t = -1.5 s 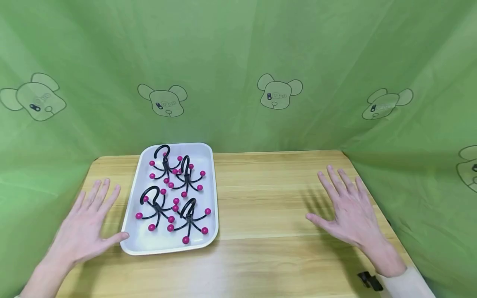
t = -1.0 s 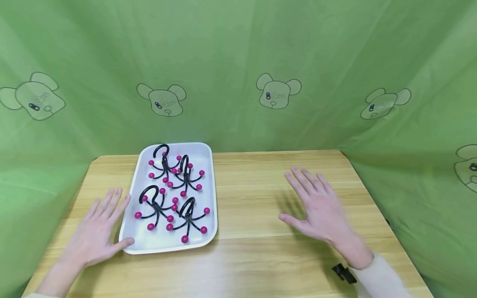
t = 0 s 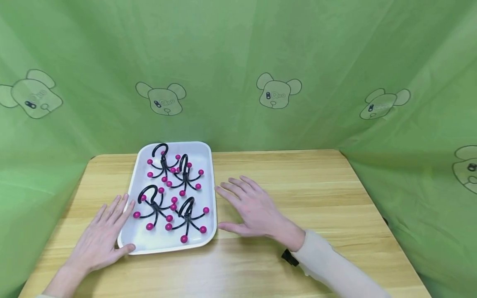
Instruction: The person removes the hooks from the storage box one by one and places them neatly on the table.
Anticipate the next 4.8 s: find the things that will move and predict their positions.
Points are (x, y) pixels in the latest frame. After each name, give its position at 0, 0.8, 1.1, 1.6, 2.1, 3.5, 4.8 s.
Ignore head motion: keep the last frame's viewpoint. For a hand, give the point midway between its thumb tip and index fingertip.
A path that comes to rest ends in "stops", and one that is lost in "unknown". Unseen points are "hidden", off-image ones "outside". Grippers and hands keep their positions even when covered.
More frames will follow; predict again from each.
black hook with pink ball tips: (187, 219) (187, 219) (187, 219) (187, 218) (187, 218) (196, 205) (232, 177)
right hand: (228, 204) (200, 207) (198, 205) (200, 202) (199, 204) (208, 190) (245, 161)

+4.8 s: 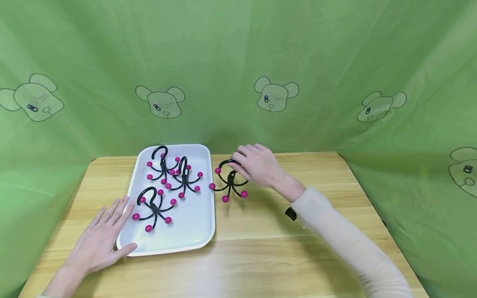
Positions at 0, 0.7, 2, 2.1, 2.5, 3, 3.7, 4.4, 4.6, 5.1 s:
black hook with pink ball tips: (230, 179) (239, 171) stops
right hand: (243, 163) (251, 156) (250, 152) (249, 151) (239, 152) (221, 156) (197, 163) stops

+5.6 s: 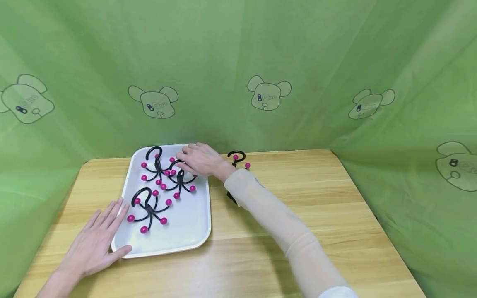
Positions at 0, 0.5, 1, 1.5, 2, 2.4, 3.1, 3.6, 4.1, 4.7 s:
black hook with pink ball tips: (180, 177) (181, 177) (183, 177) (185, 179) (196, 182) (209, 189) (237, 192) (253, 189) (264, 183) (272, 174)
right hand: (193, 163) (194, 164) (196, 163) (200, 165) (213, 167) (225, 172) (255, 174) (270, 173) (282, 167) (291, 159)

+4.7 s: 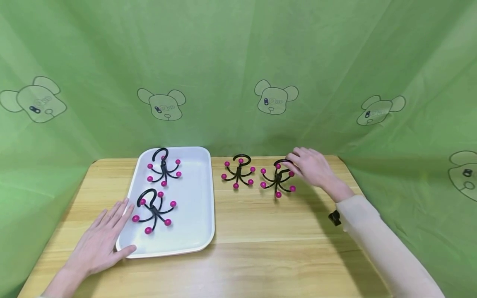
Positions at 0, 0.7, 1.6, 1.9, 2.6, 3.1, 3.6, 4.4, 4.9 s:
right hand: (296, 163) (294, 159) (292, 155) (288, 155) (263, 164) (234, 175) (204, 186) (169, 192) (161, 194)

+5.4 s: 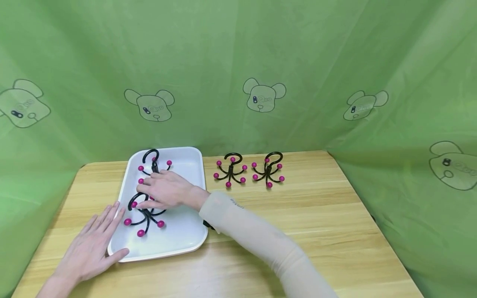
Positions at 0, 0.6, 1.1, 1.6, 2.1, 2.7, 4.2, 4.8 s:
black hook with pink ball tips: (147, 213) (150, 211) (154, 212) (161, 213) (166, 208) (176, 205) (232, 201) (237, 205)
right hand: (153, 198) (158, 199) (161, 200) (166, 202) (173, 196) (186, 193) (247, 186) (250, 192)

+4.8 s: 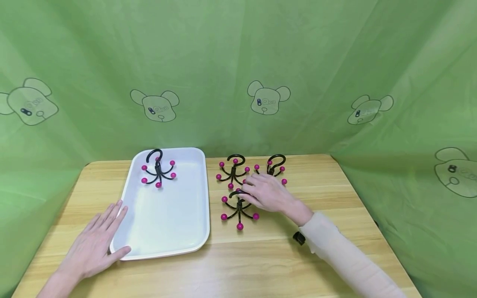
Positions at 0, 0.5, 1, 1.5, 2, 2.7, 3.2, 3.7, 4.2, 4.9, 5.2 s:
right hand: (252, 193) (256, 194) (254, 192) (234, 187) (197, 188) (162, 172) (159, 164) (156, 159) (159, 157) (162, 157) (163, 157)

